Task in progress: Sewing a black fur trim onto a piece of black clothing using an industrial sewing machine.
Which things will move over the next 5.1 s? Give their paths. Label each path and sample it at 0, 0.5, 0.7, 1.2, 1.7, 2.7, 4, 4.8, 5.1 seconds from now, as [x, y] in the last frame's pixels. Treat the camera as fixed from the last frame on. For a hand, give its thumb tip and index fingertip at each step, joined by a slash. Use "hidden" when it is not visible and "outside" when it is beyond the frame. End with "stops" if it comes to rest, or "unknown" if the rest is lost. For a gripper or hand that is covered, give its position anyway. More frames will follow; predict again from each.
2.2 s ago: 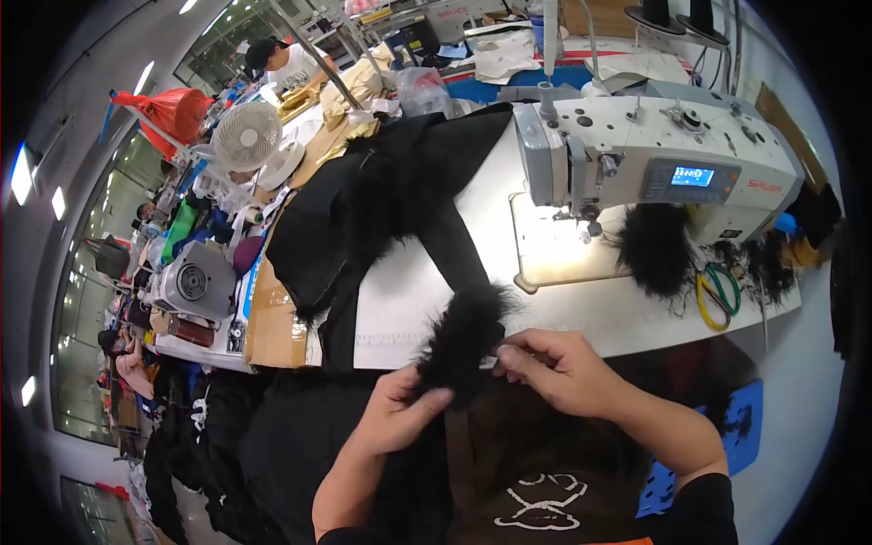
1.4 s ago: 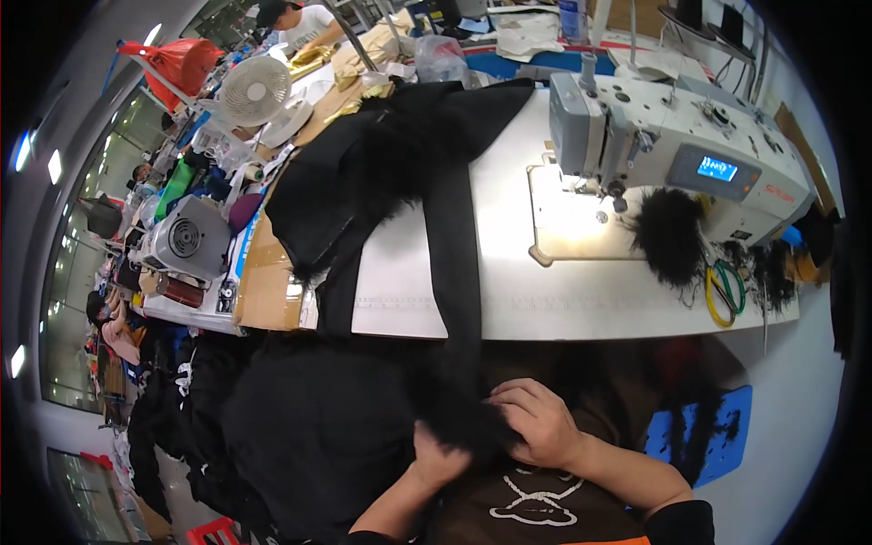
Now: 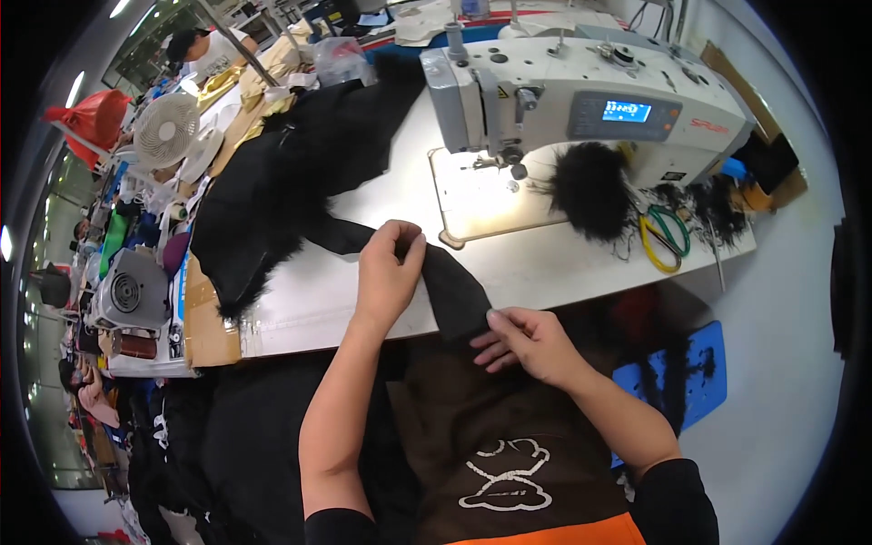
black fur trim loop: [593, 189] [593, 189] [593, 189] [593, 189] [593, 189] [633, 183] [559, 245] [555, 266] [547, 282]
black fur trim piece: hidden hidden hidden hidden hidden hidden [599, 188] [651, 201] [651, 201]
left hand: [422, 242]/[415, 238] [437, 289]/[438, 254] [415, 280]/[404, 282] [409, 265]/[403, 248] [440, 288]/[448, 269] [526, 289]/[531, 257] [521, 238]/[538, 248] [502, 258]/[526, 263] [497, 271]/[520, 276]
right hand: [493, 321]/[482, 327] [482, 305]/[479, 295] [504, 275]/[481, 290] [506, 296]/[511, 280] [489, 298]/[485, 284] [641, 176]/[644, 155] [610, 222]/[619, 207] [592, 272]/[572, 267] [592, 298]/[571, 303]

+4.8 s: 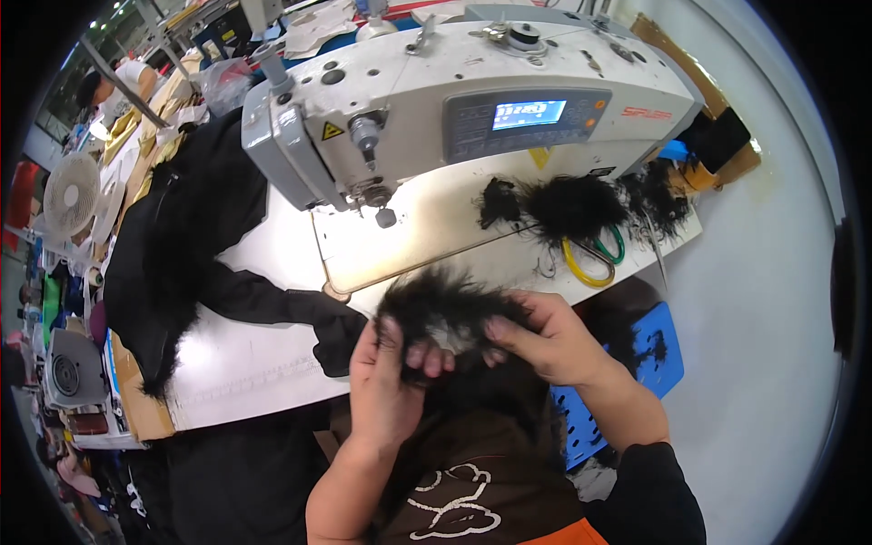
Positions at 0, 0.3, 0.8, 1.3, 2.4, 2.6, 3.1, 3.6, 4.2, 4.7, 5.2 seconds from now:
black fur-trimmed garment: [184, 245] [184, 245] [184, 245] [184, 245] [184, 245] [184, 245] [184, 245] [184, 245] [179, 241] [168, 237] [179, 243]
black fur trim loop: [447, 320] [438, 340] [466, 374] [457, 354] [454, 345] [471, 340] [452, 329] [481, 358] [496, 315] [461, 314] [324, 332]
left hand: [384, 318]/[414, 317] [381, 332]/[411, 331] [425, 351]/[444, 356] [395, 341]/[428, 348] [394, 341]/[420, 340] [401, 343]/[428, 336] [422, 355]/[448, 366] [414, 373]/[428, 365] [343, 368]/[352, 371] [277, 305]/[282, 320] [336, 275]/[347, 307]
right hand: [494, 319]/[472, 311] [498, 348]/[475, 353] [497, 365]/[479, 366] [523, 347]/[489, 357] [530, 350]/[500, 368] [521, 374]/[483, 303] [485, 355]/[457, 339] [550, 369]/[527, 375] [511, 341]/[493, 341] [460, 331]/[455, 336] [370, 375]/[352, 367]

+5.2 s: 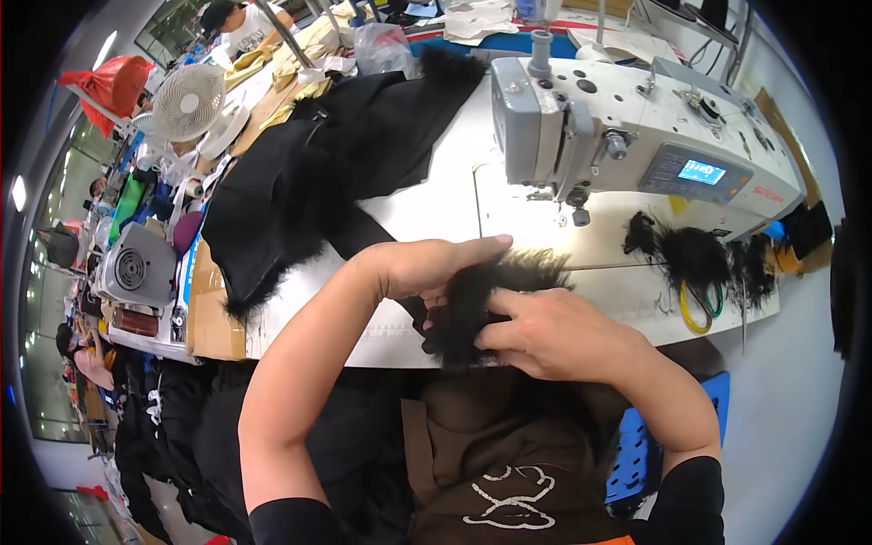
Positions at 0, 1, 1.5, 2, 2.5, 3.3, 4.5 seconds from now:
black fur-trimmed garment: [320, 177] [325, 178] [327, 183] [330, 184] [325, 182] [320, 187] [343, 145]
black fur trim loop: [480, 302] [478, 311] [463, 337] [467, 344] [466, 325] [460, 327] [414, 194]
left hand: [499, 254]/[488, 288] [447, 308]/[465, 283] [449, 342]/[450, 331] [455, 355]/[459, 341] [431, 371]/[451, 357] [442, 366]/[454, 342] [372, 260]/[397, 222]
right hand: [504, 355]/[490, 344] [492, 360]/[489, 345] [489, 360]/[481, 345] [490, 369]/[476, 353] [495, 386]/[497, 365] [488, 369]/[495, 345] [429, 261]/[432, 241]

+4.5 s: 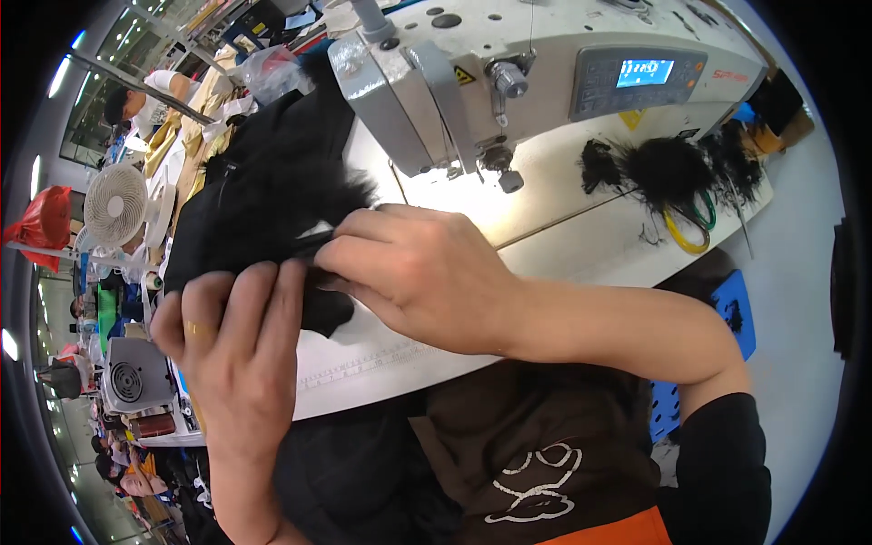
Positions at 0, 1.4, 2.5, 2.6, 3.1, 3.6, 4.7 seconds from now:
black fur trim loop: [311, 232] hidden hidden hidden hidden hidden [470, 241]
left hand: [295, 319]/[301, 272] [441, 252]/[446, 228] [434, 242]/[431, 243] [435, 242]/[431, 244] [433, 241]/[430, 244] [427, 242]/[424, 246] [445, 246]/[434, 237]
right hand: [357, 292]/[352, 270] [513, 228]/[511, 220] [515, 214]/[515, 206] [516, 216]/[513, 205] [520, 217]/[526, 215] [525, 209]/[533, 212] [523, 222]/[519, 218]

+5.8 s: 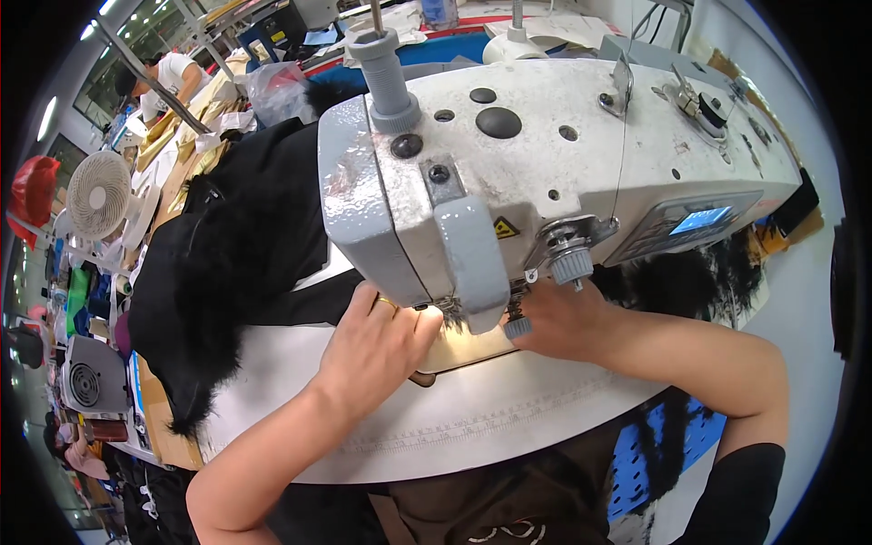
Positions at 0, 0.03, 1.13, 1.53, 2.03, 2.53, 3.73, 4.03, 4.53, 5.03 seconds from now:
black fur trim loop: [456, 319] [456, 318] [459, 309] [470, 344] [458, 345] [454, 336] [443, 314] [444, 316] [473, 336] [464, 338]
left hand: [413, 334]/[415, 331] [410, 333]/[412, 330] [415, 328]/[417, 322] [430, 352]/[435, 337] [411, 358]/[423, 333] [411, 350]/[414, 330] [400, 317]/[414, 307] [404, 322]/[414, 313] [431, 361]/[442, 337] [414, 355]/[422, 334]
right hand: [518, 313]/[523, 307] [517, 315]/[523, 309] [521, 310]/[522, 307] [512, 333]/[509, 324] [518, 324]/[507, 312] [524, 319]/[525, 310] [528, 291]/[534, 293] [527, 281]/[517, 269] [506, 340]/[491, 319] [517, 322]/[512, 316]

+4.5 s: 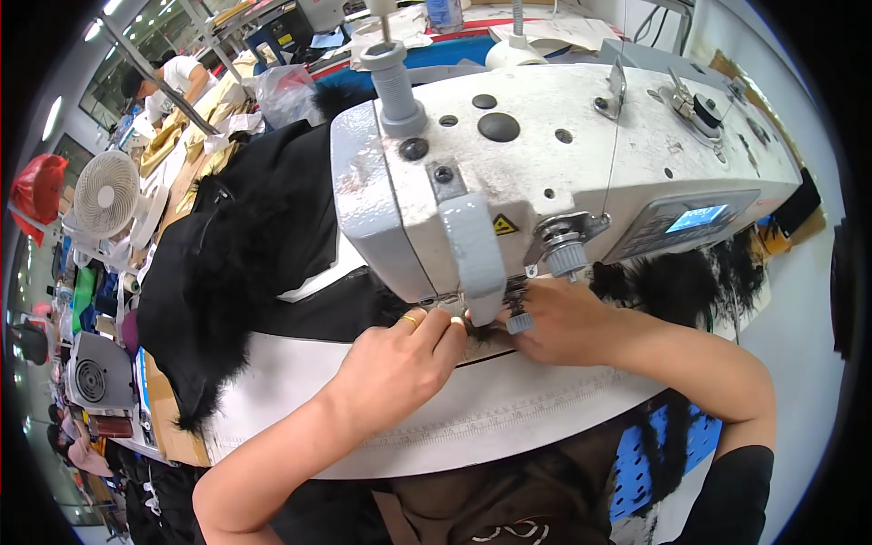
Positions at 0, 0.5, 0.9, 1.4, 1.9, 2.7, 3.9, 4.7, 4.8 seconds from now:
black fur trim loop: [477, 334] [468, 335] [464, 324] [467, 328] [451, 316] [444, 312] [457, 309] [452, 336] [453, 336]
left hand: [435, 358]/[447, 334] [419, 352]/[427, 331] [416, 332]/[423, 319] [416, 336]/[419, 320] [409, 324]/[418, 312] [397, 317]/[417, 305] [411, 313]/[420, 305] [412, 339]/[417, 322] [406, 336]/[413, 321]
right hand: [509, 338]/[495, 317] [520, 321]/[515, 315] [520, 311]/[516, 305] [523, 314]/[511, 299] [528, 302]/[526, 292] [522, 306]/[527, 296] [533, 311]/[526, 296] [505, 327]/[486, 319] [507, 329]/[493, 321]

